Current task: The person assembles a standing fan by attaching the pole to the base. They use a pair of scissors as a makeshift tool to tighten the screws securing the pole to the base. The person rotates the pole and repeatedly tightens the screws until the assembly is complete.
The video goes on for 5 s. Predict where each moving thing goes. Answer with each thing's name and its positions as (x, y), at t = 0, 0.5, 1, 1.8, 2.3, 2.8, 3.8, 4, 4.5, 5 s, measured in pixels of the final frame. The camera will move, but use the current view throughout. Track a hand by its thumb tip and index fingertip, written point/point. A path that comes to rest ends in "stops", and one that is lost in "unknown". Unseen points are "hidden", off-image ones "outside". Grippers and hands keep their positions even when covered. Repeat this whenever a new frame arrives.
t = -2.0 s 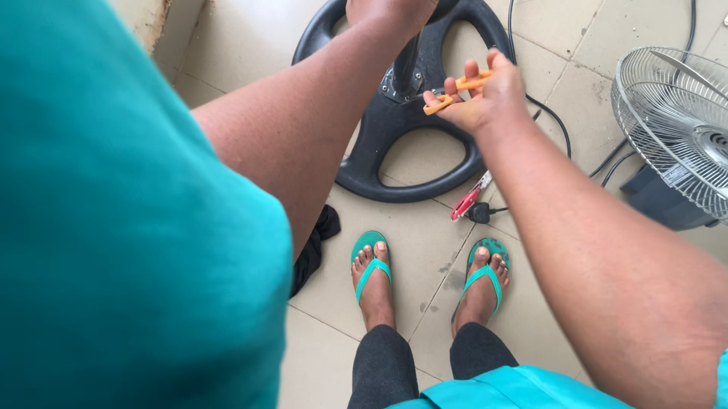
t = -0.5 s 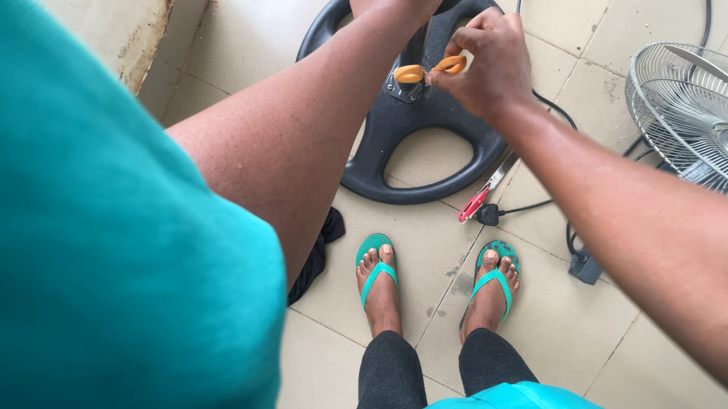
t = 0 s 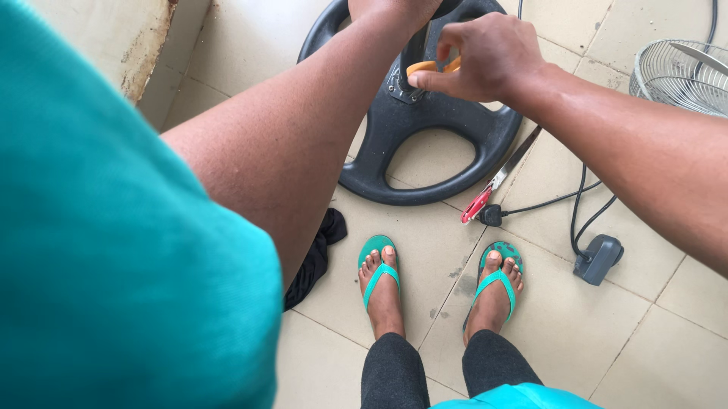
orange-handled scissors: (430, 70) (436, 59) (456, 89) (461, 98) (457, 101) (453, 95) (455, 97) (447, 105) (440, 105) (445, 94)
black fan stand (pole with round base): (407, 66) (411, 73) (408, 83) stops
right hand: (426, 83)/(454, 60) (434, 48)/(439, 38) (469, 57)/(473, 71) (497, 67)/(491, 78) (509, 75)/(495, 84) (455, 123)/(467, 60) (450, 74)/(459, 102) (470, 83)/(449, 103) (434, 102)/(437, 84) (457, 92)/(456, 71)

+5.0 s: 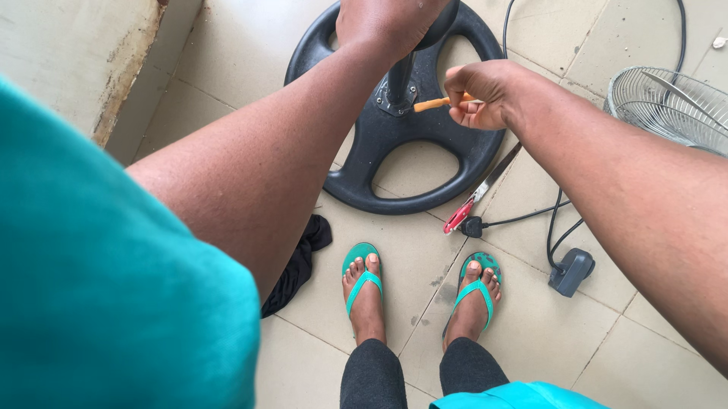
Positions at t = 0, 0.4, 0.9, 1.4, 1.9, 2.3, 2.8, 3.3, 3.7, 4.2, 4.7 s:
orange-handled scissors: (437, 103) (436, 95) (441, 95) (464, 107) (473, 86) outside (463, 32) (437, 29) (441, 26) (439, 47) (424, 141)
black fan stand (pole with round base): (397, 90) (398, 90) (400, 90) (396, 88) (395, 79) (407, 81) (409, 60) (402, 67) (399, 76) (395, 76) (401, 92)
left hand: outside/(409, 15) outside/(408, 8) outside/(414, 3) outside/(408, 6) outside (453, 3)/outside outside outside outside outside outside
right hand: (448, 102)/(447, 81) (456, 102)/(463, 99) (448, 100)/(461, 86) (473, 108)/(474, 85) (523, 108)/(524, 84) (515, 38)/(509, 13) (465, 97)/(473, 57) (436, 100)/(433, 64) (445, 76)/(482, 29) (442, 87)/(464, 37) (440, 130)/(416, 156)

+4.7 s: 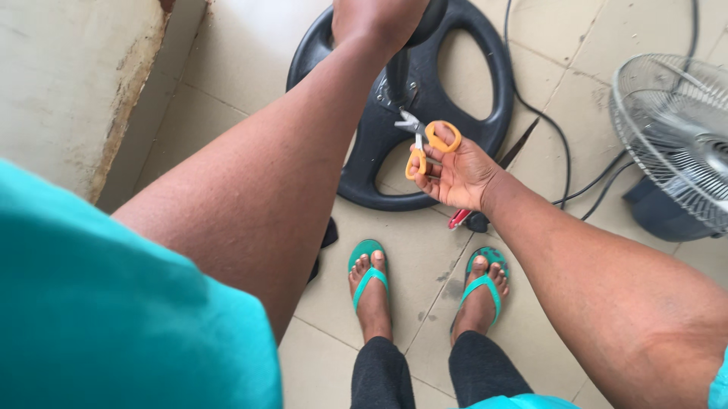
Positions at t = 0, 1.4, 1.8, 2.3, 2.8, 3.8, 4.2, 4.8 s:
orange-handled scissors: (422, 134) (423, 123) (419, 125) (421, 118) (430, 112) (424, 110) (412, 122) (427, 108)
left hand: outside outside/(404, 5) outside outside outside outside/(404, 2) outside/(411, 11) outside/(417, 15)
right hand: (438, 123)/(415, 150) (438, 114)/(417, 135) (433, 121)/(429, 126) (452, 95)/(441, 99) (428, 151)/(452, 98) (450, 98)/(454, 104) (432, 113)/(424, 120) (428, 98)/(426, 113)

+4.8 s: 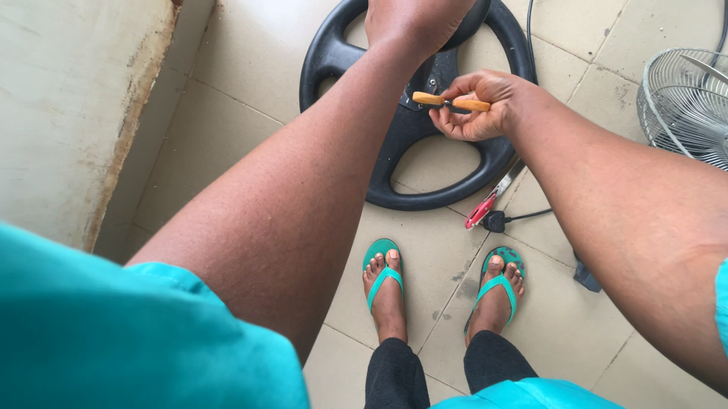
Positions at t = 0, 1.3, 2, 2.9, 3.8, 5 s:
orange-handled scissors: (445, 103) (453, 97) (446, 88) (448, 86) (451, 106) (444, 114)
left hand: outside/(438, 7) outside outside outside outside outside
right hand: (447, 93)/(443, 109) (450, 82)/(462, 86) (436, 83)/(452, 79) (450, 46)/(444, 57) (450, 89)/(486, 79) (468, 107)/(432, 119)

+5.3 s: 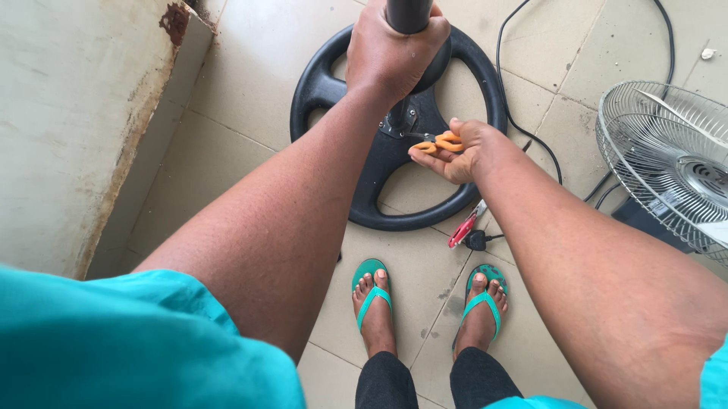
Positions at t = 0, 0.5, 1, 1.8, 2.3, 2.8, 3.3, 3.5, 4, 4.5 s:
orange-handled scissors: (432, 141) (425, 144) (420, 139) (435, 146) (433, 140) (427, 148) (414, 147) (411, 144) (424, 137) (425, 148)
right hand: (455, 119)/(439, 137) (415, 160)/(424, 129) (422, 191)/(433, 135) (473, 138)/(436, 149) (463, 108)/(448, 121) (433, 165)/(446, 127) (418, 160)/(431, 151) (412, 152)/(425, 151) (449, 130)/(415, 139) (419, 131)/(437, 128)

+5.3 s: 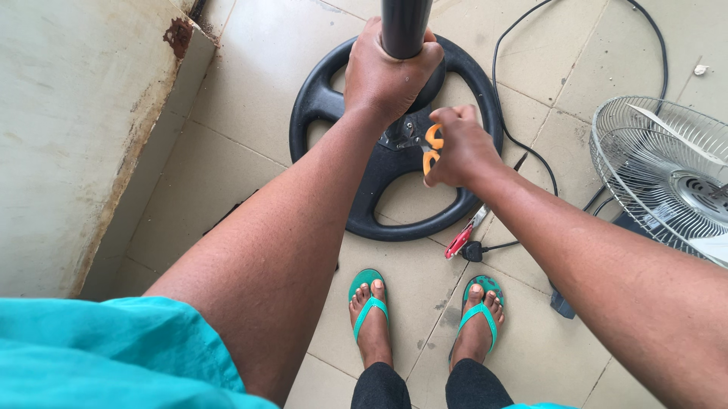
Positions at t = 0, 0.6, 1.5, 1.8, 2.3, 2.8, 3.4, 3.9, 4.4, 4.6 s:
orange-handled scissors: (429, 147) (416, 120) (433, 149) (433, 150) (426, 158) (426, 163) (426, 161) (424, 160) (411, 154) (413, 168)
right hand: (428, 182)/(435, 116) (401, 120)/(428, 142) (464, 118)/(466, 121) (454, 135)/(463, 116) (433, 181)/(451, 130) (413, 139)/(424, 169) (442, 139)/(426, 169) (440, 153)/(432, 146) (423, 185)/(418, 153) (411, 174)/(417, 162)

